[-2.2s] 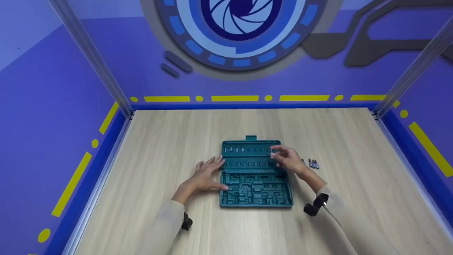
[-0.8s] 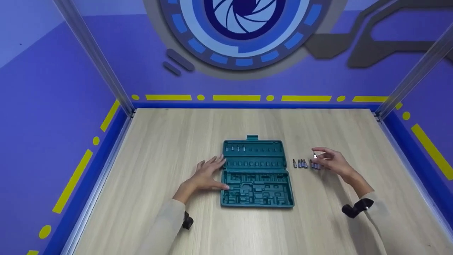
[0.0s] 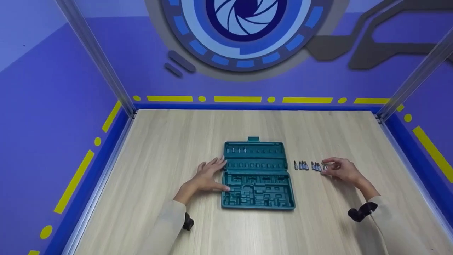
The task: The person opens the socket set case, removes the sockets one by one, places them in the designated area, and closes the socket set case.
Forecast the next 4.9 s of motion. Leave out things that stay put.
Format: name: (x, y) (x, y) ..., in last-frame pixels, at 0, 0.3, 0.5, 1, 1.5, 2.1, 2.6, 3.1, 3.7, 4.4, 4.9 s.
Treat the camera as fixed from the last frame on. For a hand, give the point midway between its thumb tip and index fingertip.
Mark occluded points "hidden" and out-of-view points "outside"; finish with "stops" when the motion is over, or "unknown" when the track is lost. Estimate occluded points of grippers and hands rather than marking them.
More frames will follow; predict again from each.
right hand: (325, 169) (323, 170) (323, 171) (323, 169) (324, 164) (287, 156) (255, 153) (246, 151) stops

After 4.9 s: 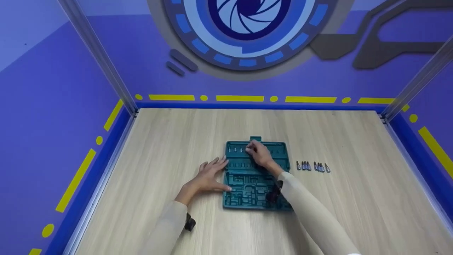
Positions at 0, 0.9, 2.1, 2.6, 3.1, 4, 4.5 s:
small silver bit socket: (247, 149) (267, 157) (300, 153) (317, 155) (331, 160) (335, 167) (334, 168)
right hand: (249, 151) (268, 156) (300, 155) (318, 156) (331, 161) (333, 168) (333, 170)

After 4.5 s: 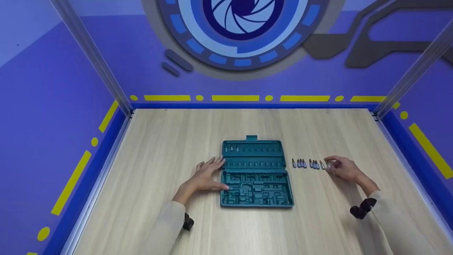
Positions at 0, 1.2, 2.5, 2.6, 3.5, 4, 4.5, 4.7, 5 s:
small silver bit socket: (238, 149) (238, 149) (238, 149) (238, 149) (237, 148) (238, 148) (244, 150) (250, 149) (261, 148)
right hand: (327, 167) (322, 160) (242, 149) (241, 149) (240, 151) (240, 149) (246, 150) (252, 150) (263, 146)

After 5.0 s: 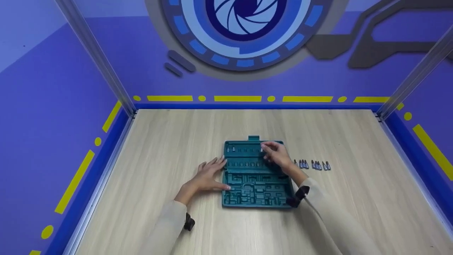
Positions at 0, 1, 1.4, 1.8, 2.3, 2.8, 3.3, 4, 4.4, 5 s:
small silver bit socket: (263, 149) (287, 147) (306, 150) (322, 153) (330, 160) (332, 163) stops
right hand: (265, 147) (288, 148) (306, 152) (321, 155) (329, 161) (332, 164) (333, 168) (333, 168) (330, 162) (295, 158)

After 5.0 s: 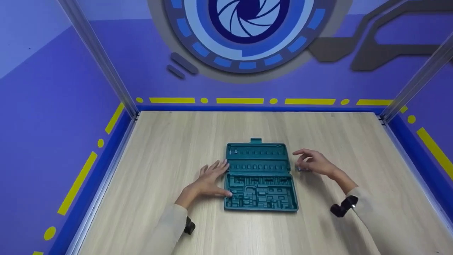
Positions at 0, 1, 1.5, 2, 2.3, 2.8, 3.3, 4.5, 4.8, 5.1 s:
small silver bit socket: (236, 152) (236, 152) (236, 152) (237, 151) (237, 151) (237, 151) (236, 151) (246, 157) (255, 163) (271, 164)
right hand: (298, 161) (253, 157) (242, 152) (239, 153) (238, 153) (238, 154) (238, 153) (248, 158) (257, 162) (272, 161)

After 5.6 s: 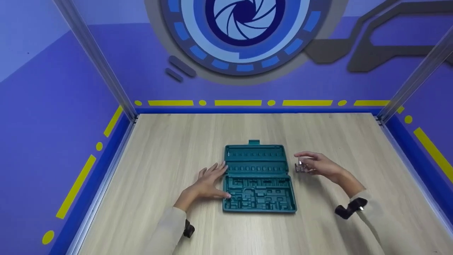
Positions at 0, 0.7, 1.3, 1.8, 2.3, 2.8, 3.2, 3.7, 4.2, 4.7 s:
small silver bit socket: (299, 162) (327, 159) (333, 163) (339, 166) (340, 169) stops
right hand: (300, 160) (327, 159) (332, 163) (339, 168) (340, 171) (339, 170) (339, 170) (336, 162) (310, 156) (283, 155)

